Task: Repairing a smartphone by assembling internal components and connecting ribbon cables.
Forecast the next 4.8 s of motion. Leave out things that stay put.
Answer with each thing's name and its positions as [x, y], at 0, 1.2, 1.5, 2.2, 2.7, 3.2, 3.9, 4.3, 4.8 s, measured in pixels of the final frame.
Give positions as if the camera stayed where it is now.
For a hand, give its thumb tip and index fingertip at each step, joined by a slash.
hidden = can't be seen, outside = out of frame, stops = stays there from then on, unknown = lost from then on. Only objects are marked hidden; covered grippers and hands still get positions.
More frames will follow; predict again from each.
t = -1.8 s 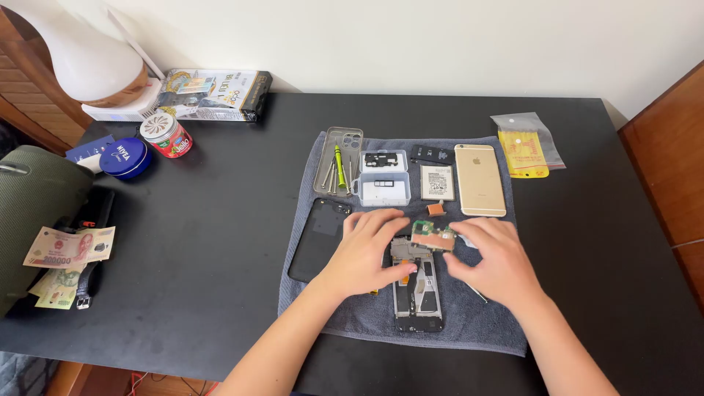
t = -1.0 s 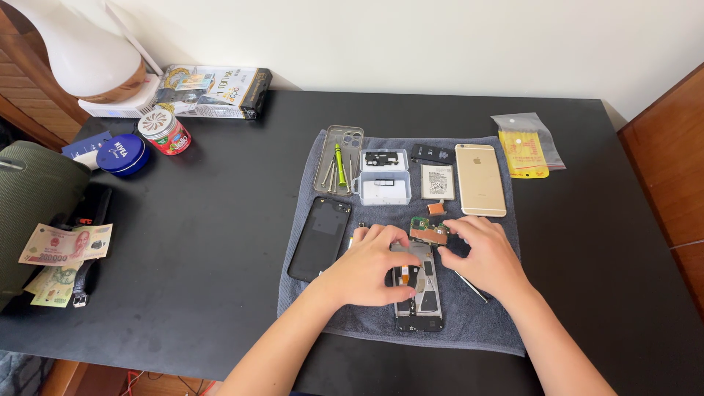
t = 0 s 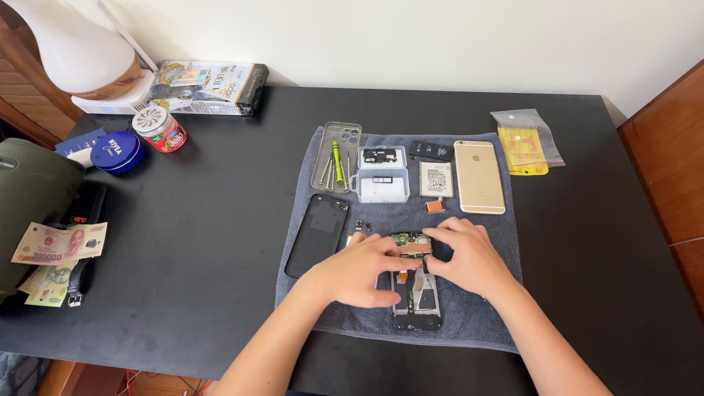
left hand: [399, 301]/[417, 267] [375, 258]/[387, 247] [376, 263]/[396, 251] [376, 264]/[395, 237] [377, 264]/[394, 241] [381, 266]/[394, 243] [388, 258]/[394, 245] stops

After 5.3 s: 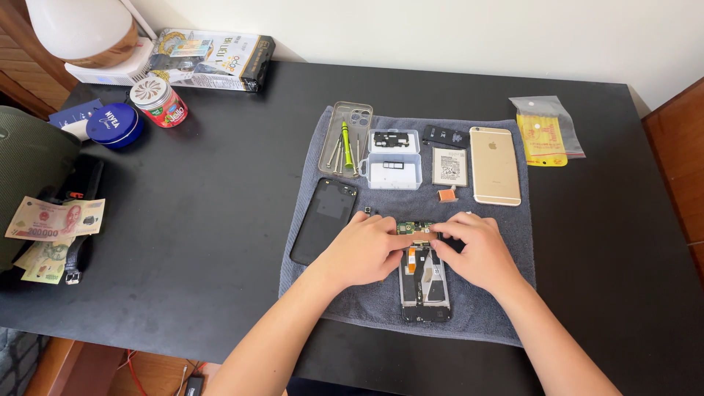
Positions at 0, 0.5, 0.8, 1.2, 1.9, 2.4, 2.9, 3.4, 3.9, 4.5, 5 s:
left hand: [400, 255]/[410, 249] [395, 253]/[404, 249] [396, 250]/[407, 249] [396, 248]/[399, 248] [393, 243]/[395, 243] [391, 242]/[395, 243] [395, 248]/[394, 256] [395, 247]/[394, 253] [395, 244]/[396, 243] [394, 242]/[399, 235] [393, 243]/[400, 237]
right hand: [438, 244]/[431, 232] [434, 244]/[433, 236] [437, 243]/[435, 236] [436, 241]/[434, 238] [438, 242]/[433, 236] [436, 254]/[428, 249] [434, 256]/[427, 245] [443, 248]/[430, 242] [440, 243]/[435, 232] stops

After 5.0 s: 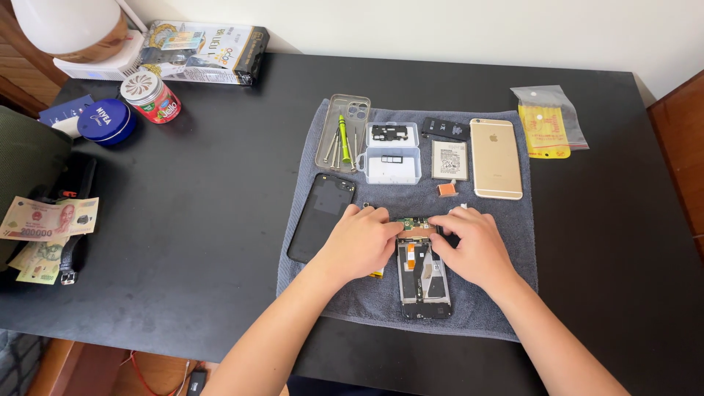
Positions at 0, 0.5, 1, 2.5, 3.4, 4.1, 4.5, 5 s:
left hand: [391, 239]/[399, 232] [392, 237]/[398, 228] [395, 241]/[406, 236] [402, 246]/[414, 242] [400, 248]/[399, 221] [361, 212]/[362, 201] [360, 213]/[361, 204] [358, 212]/[359, 209]
right hand: [434, 238]/[430, 226] [434, 239]/[432, 224] [439, 240]/[431, 228] [442, 237]/[432, 223] [432, 245]/[432, 221] [463, 225]/[458, 214] stops

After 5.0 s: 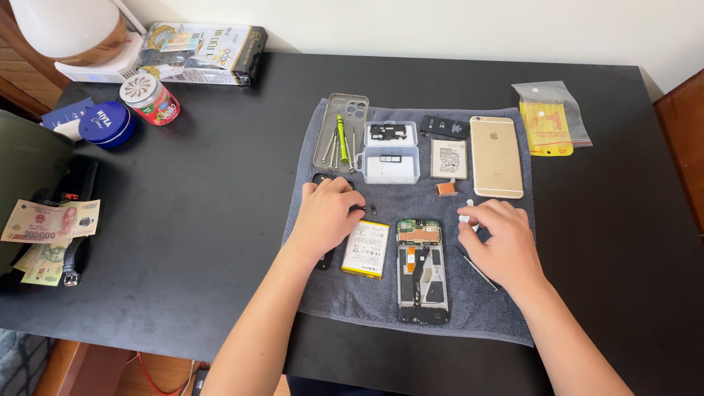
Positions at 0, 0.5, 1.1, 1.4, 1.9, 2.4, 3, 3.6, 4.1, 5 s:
small rear camera module: [362, 209] [395, 221] [405, 225] [403, 223] [403, 226] [401, 227] [404, 228] hidden hidden hidden
left hand: [357, 212]/[358, 209] [392, 227]/[393, 222] [402, 231]/[400, 229] [398, 228]/[401, 222] [394, 229]/[402, 224] [393, 226]/[397, 225] [389, 235]/[395, 237] [388, 237]/[394, 239] [392, 235]/[393, 237] [392, 232]/[391, 237]
right hand: [462, 225]/[457, 216] [461, 226]/[456, 219] [459, 228]/[456, 219] [460, 230]/[455, 218] [460, 229]/[454, 217] [458, 230]/[452, 219] [453, 238]/[444, 229] [451, 238]/[444, 228] stops

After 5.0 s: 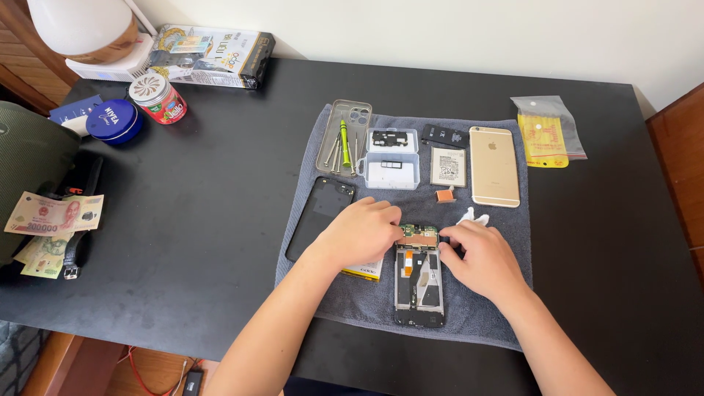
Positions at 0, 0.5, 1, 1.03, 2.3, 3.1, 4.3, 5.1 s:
left hand: [390, 236]/[389, 240] [392, 239]/[389, 244] [395, 240]/[395, 243] [395, 240]/[395, 243] [393, 238]/[397, 242] [389, 240]/[390, 246] [366, 212]/[364, 213] [373, 218]/[374, 214]

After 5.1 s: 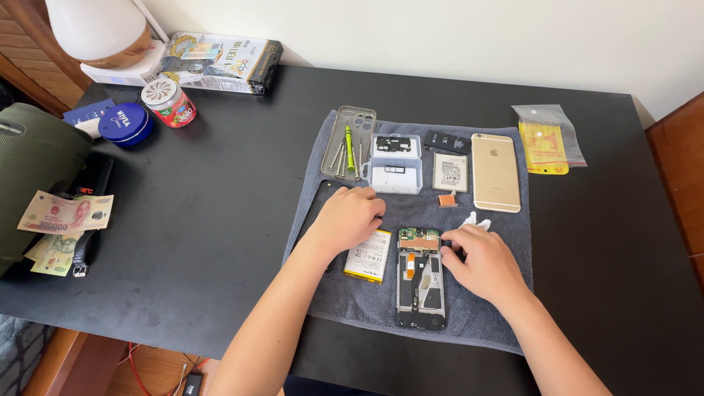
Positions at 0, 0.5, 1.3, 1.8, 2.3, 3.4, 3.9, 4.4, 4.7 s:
tiny front camera module: [380, 218] [434, 238] [434, 243] [429, 231] [426, 231] [422, 232] hidden hidden hidden
left hand: [376, 221]/[377, 217] [429, 243]/[435, 235] [431, 249]/[435, 241] [390, 234]/[389, 229] [396, 236]/[395, 236] [395, 240]/[395, 238] [397, 241]/[409, 236] stops
right hand: [447, 250]/[440, 240] [443, 245]/[434, 240] [440, 247]/[437, 244] [435, 235]/[433, 234] [432, 232]/[433, 234] [431, 240]/[430, 240] [437, 246]/[427, 240] stops

